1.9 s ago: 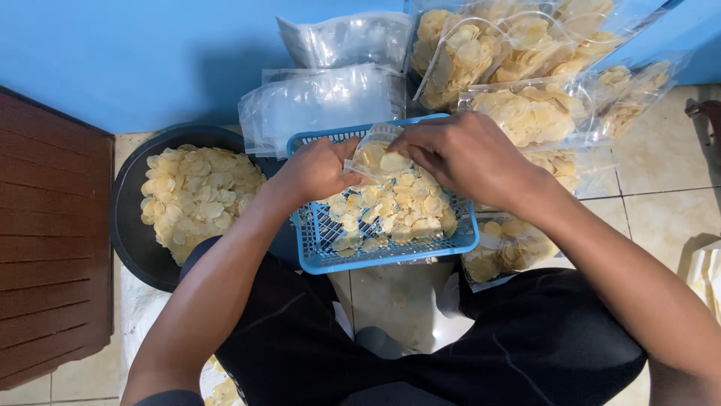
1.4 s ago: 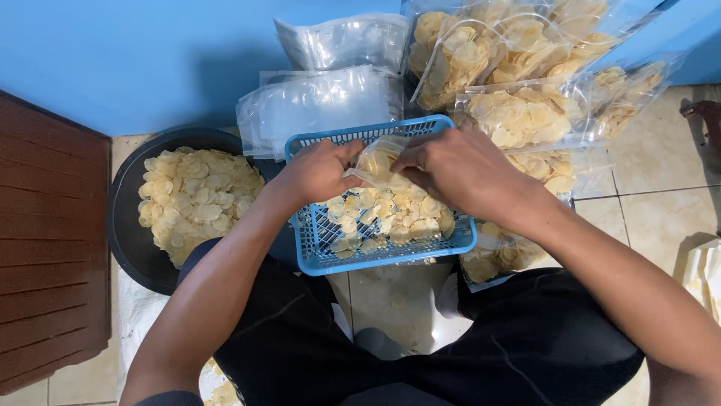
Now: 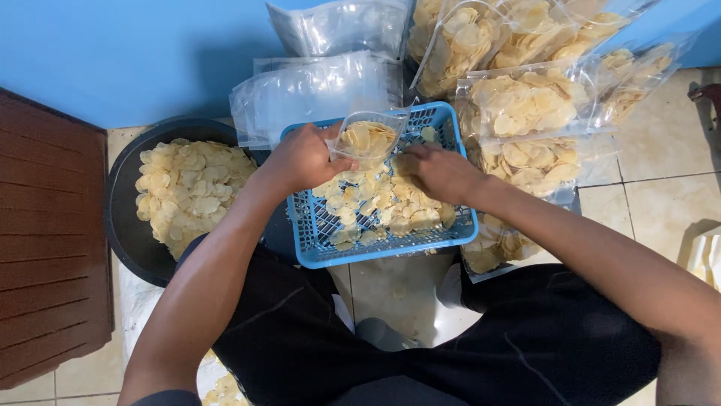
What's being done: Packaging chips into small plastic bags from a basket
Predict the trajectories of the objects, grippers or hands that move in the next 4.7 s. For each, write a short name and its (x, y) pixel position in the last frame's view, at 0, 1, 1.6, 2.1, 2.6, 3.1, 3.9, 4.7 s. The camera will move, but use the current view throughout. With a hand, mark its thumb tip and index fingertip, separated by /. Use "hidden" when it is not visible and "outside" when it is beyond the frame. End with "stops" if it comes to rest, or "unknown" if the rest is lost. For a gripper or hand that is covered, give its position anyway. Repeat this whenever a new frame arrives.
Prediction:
clear plastic bag of chips: (367, 140) (368, 142) (370, 142) (370, 142) (376, 145) (372, 159) (368, 165) (369, 140)
left hand: (353, 162)/(346, 123) (354, 165)/(346, 126) (354, 165)/(346, 127) (352, 166)/(346, 130) (352, 168)/(344, 137) (354, 174)/(356, 140) (363, 180)/(357, 153) (350, 160)/(345, 122)
right hand: (410, 177)/(402, 163) (419, 168)/(415, 167) (414, 177)/(411, 168) (425, 137)/(419, 134) (424, 119)/(419, 113) (376, 153)/(376, 147) (376, 158)/(377, 156) (423, 197)/(413, 179)

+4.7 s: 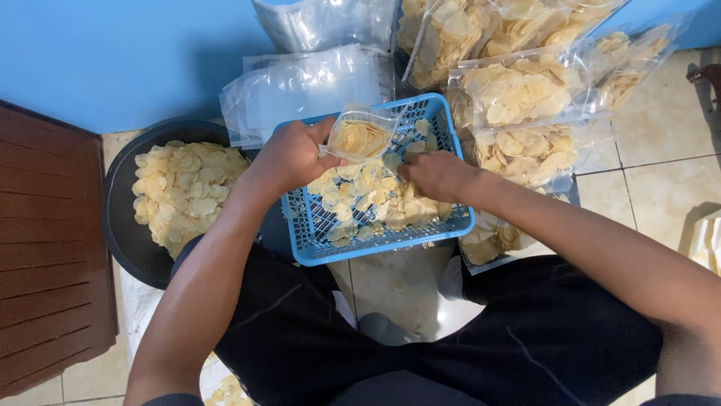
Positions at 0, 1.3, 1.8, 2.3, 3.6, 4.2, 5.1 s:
clear plastic bag of chips: (360, 135) (366, 139) (365, 153) (368, 149) (366, 135) (359, 135) (364, 138)
round pale yellow chip: hidden (416, 88) (366, 148) hidden hidden hidden hidden
left hand: (342, 156)/(336, 117) (338, 163)/(333, 136) (340, 170)/(343, 135) (350, 168)/(343, 138) (340, 157)/(342, 125) (340, 155)/(333, 110) (339, 161)/(334, 132)
right hand: (418, 191)/(407, 173) (426, 87)/(435, 94) (379, 130)/(397, 122) (401, 128)/(407, 128) (426, 102)/(404, 103) (417, 183)/(415, 182) (410, 114)/(414, 109)

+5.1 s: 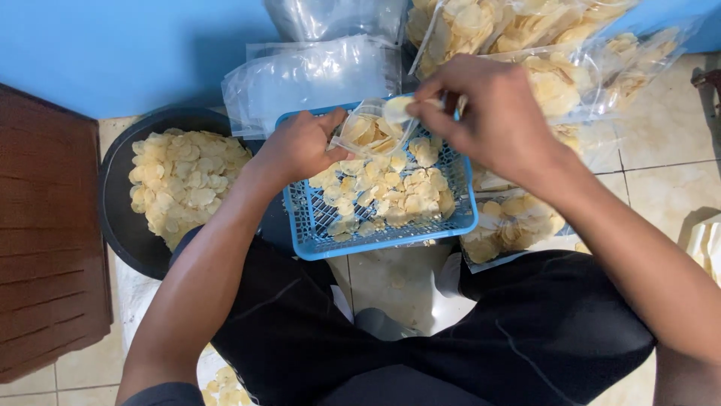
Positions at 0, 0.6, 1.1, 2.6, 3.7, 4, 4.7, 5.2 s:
clear plastic bag of chips: (371, 132) (361, 134) (363, 124) (363, 124) (357, 137) (361, 129) stops
round pale yellow chip: (398, 109) (372, 111) (358, 113) hidden hidden hidden hidden hidden
left hand: (345, 155)/(340, 125) (350, 154)/(338, 128) (345, 145)/(335, 102) (347, 143)/(337, 117) (350, 146)/(346, 128) (343, 145)/(331, 121) (343, 150)/(331, 105) (344, 154)/(333, 110)
right hand: (420, 107)/(424, 102) (387, 131)/(369, 116) (412, 153)/(401, 152) (394, 157)/(383, 155) (381, 138)/(363, 130) (421, 97)/(421, 65) (416, 190)/(414, 175) (421, 159)/(415, 154)

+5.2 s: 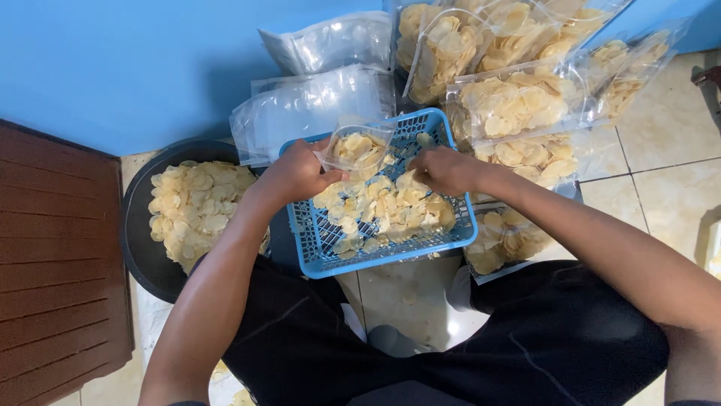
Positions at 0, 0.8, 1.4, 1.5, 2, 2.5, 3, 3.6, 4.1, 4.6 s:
clear plastic bag of chips: (356, 151) (356, 153) (358, 151) (358, 152) (363, 157) (345, 161) (356, 158) (362, 152) (363, 155) (356, 153)
left hand: (344, 174)/(332, 133) (345, 175)/(331, 135) (344, 175)/(330, 136) (346, 177)/(331, 138) (345, 177)/(343, 143) (350, 177)/(352, 146) (347, 175)/(344, 143) (351, 178)/(346, 146) (358, 181)/(352, 138) (366, 182)/(357, 144)
right hand: (419, 175)/(413, 170) (419, 175)/(411, 179) (417, 173)/(401, 166) (418, 162)/(404, 161) (383, 135)/(382, 137) (358, 163)/(358, 171) (384, 148)/(375, 156) (392, 176)/(398, 179) (398, 163)/(393, 171) (377, 175)/(381, 166)

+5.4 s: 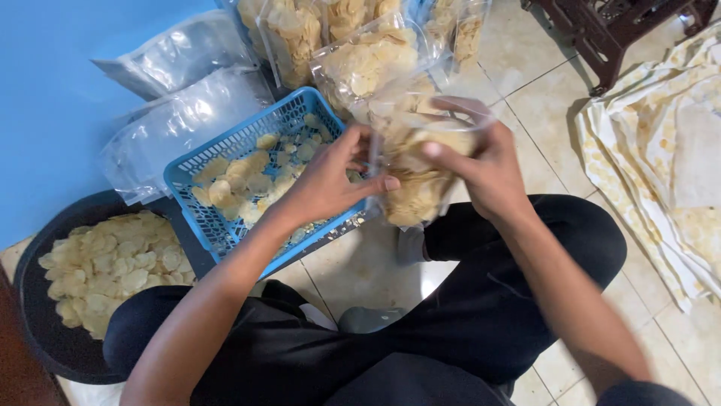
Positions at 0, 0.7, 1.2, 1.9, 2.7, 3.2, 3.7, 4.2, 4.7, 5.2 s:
clear plastic bag of chips: (417, 158) (428, 165) (427, 164) (433, 169) (414, 165) stops
empty clear plastic bag: (184, 130) (184, 130) (184, 130) (184, 130) (84, 160) (221, 145) (266, 150) (272, 180) (267, 170) (252, 181)
left hand: (398, 182)/(381, 143) (356, 229)/(353, 203) (350, 224)/(353, 205) (228, 156)/(220, 147) (30, 191)/(2, 182) (146, 159)/(134, 148) (274, 170)/(221, 144) (287, 180)/(268, 193) (274, 190)/(286, 202) (280, 191)/(289, 203)
right hand: (421, 153)/(436, 97) (488, 134)/(464, 144) (470, 137)/(466, 154) (456, 162)/(516, 171) (347, 145)/(353, 108) (260, 86)/(246, 111) (292, 145)/(298, 148) (282, 209)/(285, 200) (289, 162)/(288, 157) (298, 194)/(287, 187)

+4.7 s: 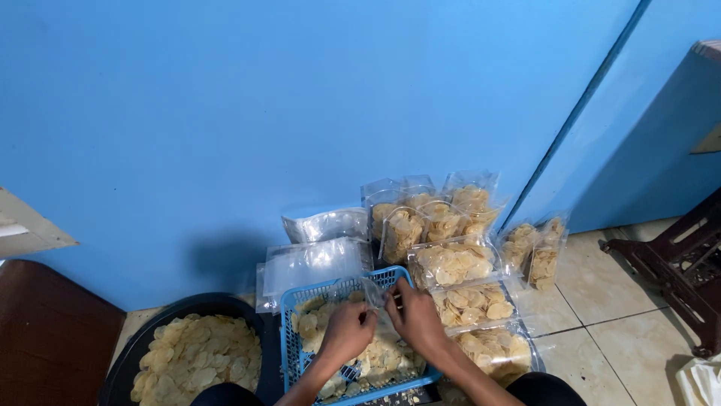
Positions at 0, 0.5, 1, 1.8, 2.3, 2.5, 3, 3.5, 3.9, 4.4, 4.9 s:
empty clear plastic bag: (366, 299) (352, 303) (346, 315) (414, 321) (382, 311) (371, 321) (376, 295) (372, 302) (362, 294) (369, 284) (371, 293)
left hand: (371, 317)/(375, 329) (374, 319)/(376, 331) (395, 332)/(393, 334) outside/(443, 405) (405, 388)/(428, 316) (392, 360)/(413, 298) (374, 325)/(370, 260) (368, 315)/(364, 262) (364, 295)/(335, 263) (380, 318)/(368, 288) (376, 321)/(357, 261)
right hand: (391, 300)/(392, 296) (389, 327)/(381, 318) (397, 322)/(377, 315) (398, 287)/(379, 287) (385, 306)/(370, 289) (382, 331)/(371, 328) (369, 307)/(369, 303) (375, 315)/(365, 300) (367, 295)/(373, 293) (390, 305)/(379, 286) (387, 301)/(376, 286)

